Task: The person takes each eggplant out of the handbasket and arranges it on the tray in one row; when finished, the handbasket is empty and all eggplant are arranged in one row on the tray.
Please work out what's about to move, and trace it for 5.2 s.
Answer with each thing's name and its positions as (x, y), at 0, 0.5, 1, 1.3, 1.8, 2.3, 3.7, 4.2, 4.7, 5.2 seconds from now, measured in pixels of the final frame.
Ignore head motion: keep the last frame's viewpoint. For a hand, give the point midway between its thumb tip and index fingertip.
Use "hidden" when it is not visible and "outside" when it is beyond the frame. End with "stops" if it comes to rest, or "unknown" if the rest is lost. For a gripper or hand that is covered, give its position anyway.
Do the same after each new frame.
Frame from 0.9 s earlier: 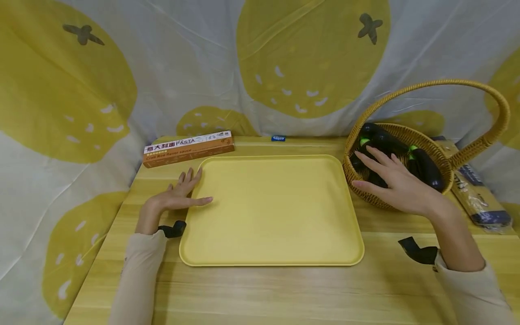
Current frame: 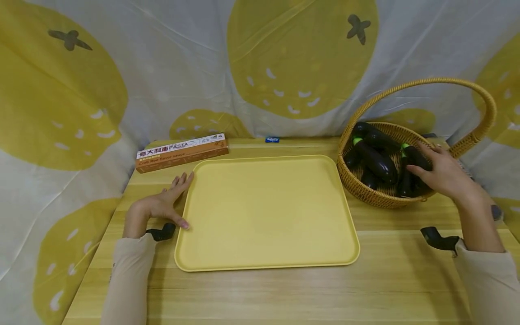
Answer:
dark purple eggplant: (418, 161) (418, 161) (416, 161) (415, 161) (411, 159) (411, 159) (254, 181) (221, 188) stops
right hand: (410, 151) (411, 157) (412, 157) (413, 157) (411, 155) (408, 153) (245, 175) (212, 184) (206, 182) (212, 180)

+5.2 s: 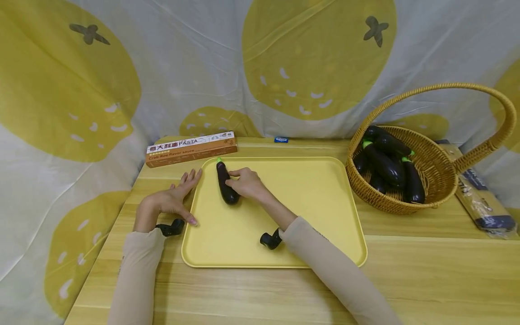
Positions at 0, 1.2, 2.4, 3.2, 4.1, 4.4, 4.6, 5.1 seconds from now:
dark purple eggplant: (226, 183) (221, 184) (213, 184) stops
right hand: (220, 177) (214, 178) (207, 176) (252, 164) (367, 153) (383, 153) (389, 155) (381, 157)

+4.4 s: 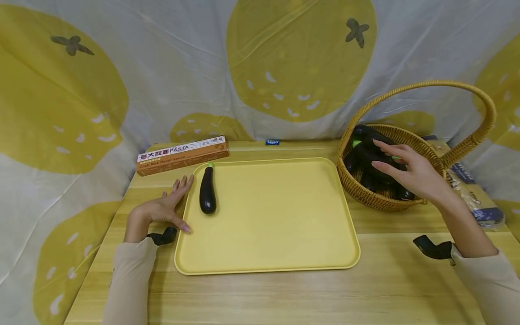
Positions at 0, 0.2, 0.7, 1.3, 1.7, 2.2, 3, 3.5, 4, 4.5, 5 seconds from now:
dark purple eggplant: (371, 162) (371, 162) (372, 162) (374, 165) (375, 167) (375, 169) (385, 176) (368, 184) (291, 185) (239, 189) (226, 188)
right hand: (370, 152) (377, 153) (369, 156) (370, 161) (374, 164) (375, 166) (388, 171) (370, 180) (286, 183) (230, 186) (218, 186)

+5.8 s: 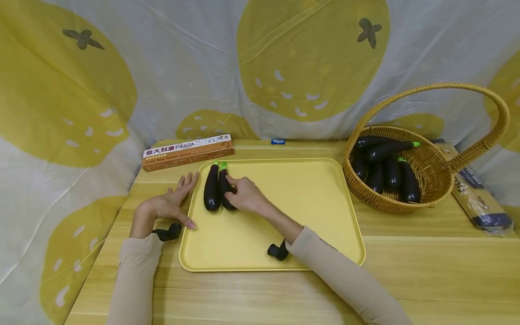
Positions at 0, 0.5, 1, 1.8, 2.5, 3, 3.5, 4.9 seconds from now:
right hand: (219, 184) (218, 185) (217, 185) (219, 183) (288, 159) (372, 153) (406, 158) (409, 162)

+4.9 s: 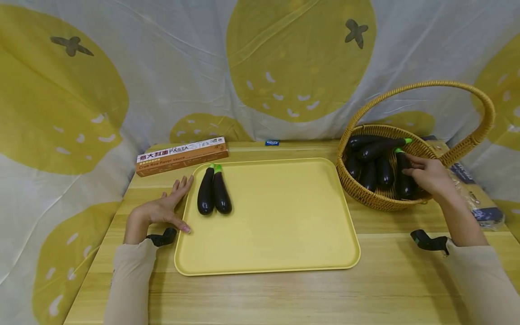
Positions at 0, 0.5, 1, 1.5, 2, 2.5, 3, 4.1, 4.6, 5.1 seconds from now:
dark purple eggplant: (405, 175) (407, 170) (385, 167) (378, 165) (374, 166) (377, 168) (328, 195) (245, 192) (242, 189) (239, 190)
right hand: (401, 159) (407, 155) (383, 151) (381, 150) (377, 149) (379, 153) (320, 179) (231, 180) stops

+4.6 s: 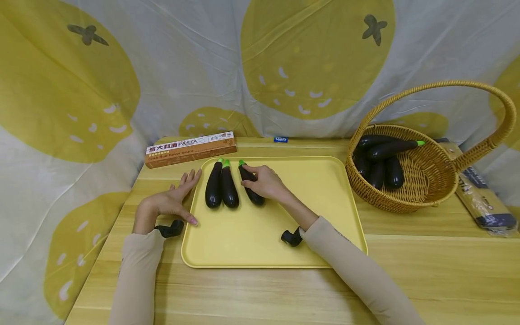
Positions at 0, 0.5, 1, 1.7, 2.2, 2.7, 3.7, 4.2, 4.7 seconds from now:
right hand: (235, 173) (237, 173) (237, 179) (234, 180) (236, 179) (260, 169) (405, 152) (411, 146) (403, 144)

